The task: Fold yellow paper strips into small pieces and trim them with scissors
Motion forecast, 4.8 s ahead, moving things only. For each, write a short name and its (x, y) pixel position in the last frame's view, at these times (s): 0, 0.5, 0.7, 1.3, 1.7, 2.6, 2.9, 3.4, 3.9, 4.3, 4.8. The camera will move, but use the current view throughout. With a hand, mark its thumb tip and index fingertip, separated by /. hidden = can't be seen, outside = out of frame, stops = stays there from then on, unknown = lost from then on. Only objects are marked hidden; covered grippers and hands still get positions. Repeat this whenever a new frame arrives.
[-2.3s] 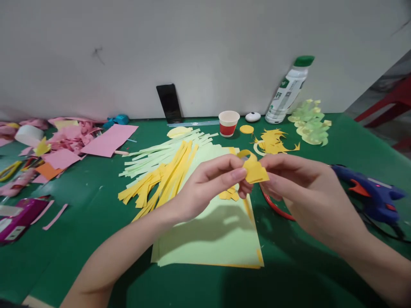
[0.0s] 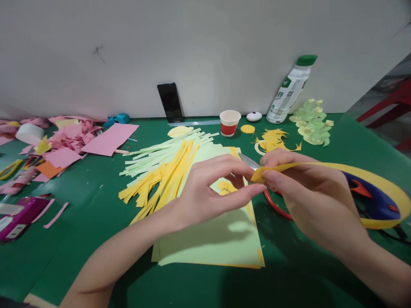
yellow paper strip: (340, 168) (330, 158) (325, 155) (324, 163) (340, 168) (322, 199) (279, 156) (257, 136) (255, 133) (259, 152) (253, 147)
left hand: (262, 186)/(260, 189) (264, 190)/(261, 193) (263, 191)/(260, 189) (256, 182)/(251, 193) (250, 175)/(255, 191) (262, 183)/(258, 200) (256, 174)/(255, 187) (255, 175)/(265, 179) (259, 180)/(275, 169) (258, 179)/(259, 170) (254, 183)/(274, 163)
right hand: (260, 172)/(264, 178) (257, 167)/(260, 177) (256, 168)/(262, 179) (256, 171)/(261, 178) (257, 171)/(260, 180) (267, 182)/(263, 187) (261, 175)/(254, 174) (255, 175)/(263, 180) (258, 170)/(262, 178) (260, 166)/(260, 172) (259, 164)/(260, 173)

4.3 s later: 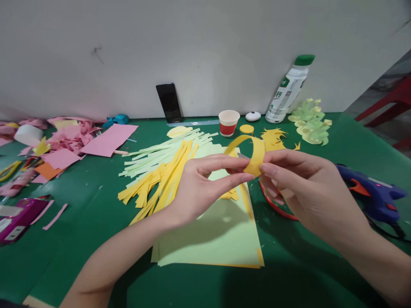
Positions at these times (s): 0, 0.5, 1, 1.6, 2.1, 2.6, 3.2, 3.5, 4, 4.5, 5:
yellow paper strip: (256, 151) (251, 146) (255, 149) (264, 150) (265, 148) (258, 145) (252, 153) (250, 150) (271, 142) (241, 155) (245, 157)
left hand: (256, 178)/(256, 169) (251, 182)/(270, 161) (251, 182)/(268, 164) (254, 178)/(254, 179) (254, 178)/(263, 178) (251, 171)/(254, 170) (253, 172)/(251, 172) (253, 174)/(249, 170) (251, 176)/(260, 181) (260, 184)/(257, 177) (256, 175)/(254, 188)
right hand: (257, 165)/(257, 171) (256, 163)/(258, 172) (256, 163)/(257, 173) (259, 171)/(262, 173) (257, 171)/(260, 174) (250, 176)/(257, 181) (248, 180)/(261, 202) (247, 181)/(247, 201) (255, 176)/(255, 204) (257, 175)/(269, 206) (253, 178)/(260, 208)

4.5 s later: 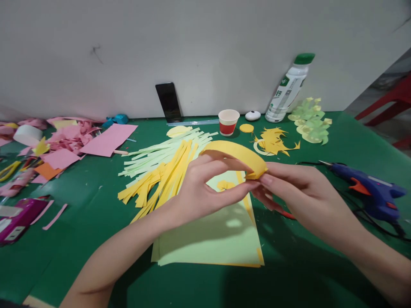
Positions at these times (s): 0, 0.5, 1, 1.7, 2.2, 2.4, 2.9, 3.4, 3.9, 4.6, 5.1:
yellow paper strip: (241, 154) (245, 157) (241, 155) (236, 161) (237, 160) (237, 160) (234, 160) (241, 160) (244, 157) (240, 155) (303, 199)
left hand: (260, 184)/(257, 177) (256, 174)/(255, 187) (256, 171)/(252, 188) (251, 171)/(247, 178) (251, 169)/(247, 178) (250, 166)/(244, 177) (252, 174)/(247, 183) (250, 168)/(245, 183) (252, 172)/(250, 178) (250, 173)/(254, 180) (247, 179)/(260, 181)
right hand: (257, 174)/(269, 205) (253, 178)/(260, 208) (254, 183)/(261, 208) (259, 179)/(267, 189) (260, 177)/(258, 181) (258, 179)/(261, 178) (252, 179)/(253, 202) (256, 177)/(266, 207) (258, 176)/(252, 199) (252, 178)/(255, 205) (251, 178)/(277, 199)

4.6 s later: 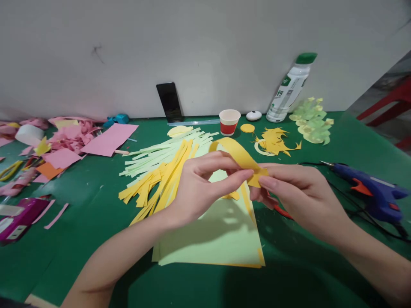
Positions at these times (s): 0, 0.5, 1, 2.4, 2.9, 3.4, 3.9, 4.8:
yellow paper strip: (241, 156) (306, 200) (254, 155) (226, 178) (222, 186) (245, 186) (212, 181) (213, 186)
left hand: (252, 173)/(256, 180) (249, 180)/(262, 181) (250, 170)/(251, 169) (227, 192)/(224, 194) (225, 196)/(221, 201) (223, 198)/(229, 196) (225, 200)/(228, 202) (223, 194)/(221, 196)
right hand: (254, 179)/(257, 206) (253, 178)/(279, 200) (252, 173)/(261, 188) (224, 195)/(231, 208) (219, 204)/(227, 214) (224, 195)/(228, 208) (224, 199)/(228, 211) (223, 204)/(227, 197)

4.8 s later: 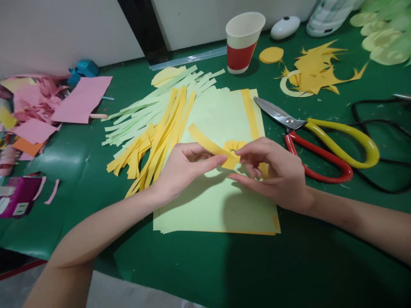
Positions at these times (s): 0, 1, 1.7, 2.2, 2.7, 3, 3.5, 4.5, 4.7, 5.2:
yellow paper strip: (214, 148) (206, 150) (210, 150) (226, 151) (224, 151) (225, 152) (221, 145) (201, 168) (207, 181) (228, 134)
left hand: (229, 159)/(226, 161) (227, 157)/(225, 155) (230, 166)/(231, 166) (230, 160)/(229, 169) (231, 166)/(230, 170) (230, 166)/(228, 171) (230, 167)/(232, 166) (230, 168)/(229, 172) (228, 169)/(226, 173) (226, 166)/(231, 168)
right hand: (228, 173)/(235, 162) (233, 161)/(230, 159) (228, 168)/(231, 187) (231, 167)/(239, 188) (229, 169)/(228, 186) (228, 170)/(231, 189) (230, 171)/(237, 190) (230, 176)/(238, 194) (228, 177)/(237, 195) (232, 165)/(255, 180)

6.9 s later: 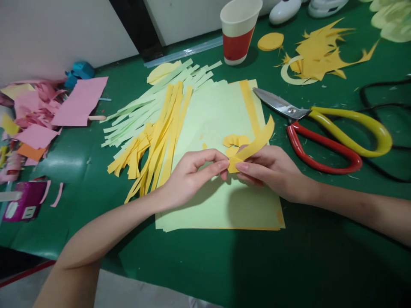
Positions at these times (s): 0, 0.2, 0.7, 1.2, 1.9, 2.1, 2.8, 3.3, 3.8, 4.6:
yellow paper strip: (252, 148) (252, 146) (250, 148) (232, 157) (236, 136) (258, 177) (226, 135) (220, 146) (227, 162) (244, 149)
left hand: (229, 162)/(228, 180) (232, 164)/(225, 181) (233, 168)/(227, 184) (234, 174)/(227, 192) (232, 169)/(237, 160) (231, 168)/(239, 159) (231, 161)/(236, 173) (230, 160)/(226, 167) (229, 167)/(237, 168) (231, 167)/(233, 165)
right hand: (230, 164)/(238, 181) (229, 165)/(246, 179) (227, 168)/(239, 182) (226, 167)/(246, 176) (233, 162)/(252, 176) (232, 161)/(246, 175) (229, 160)/(248, 181) (228, 168)/(238, 188) (229, 173)/(238, 192) (235, 166)/(240, 181)

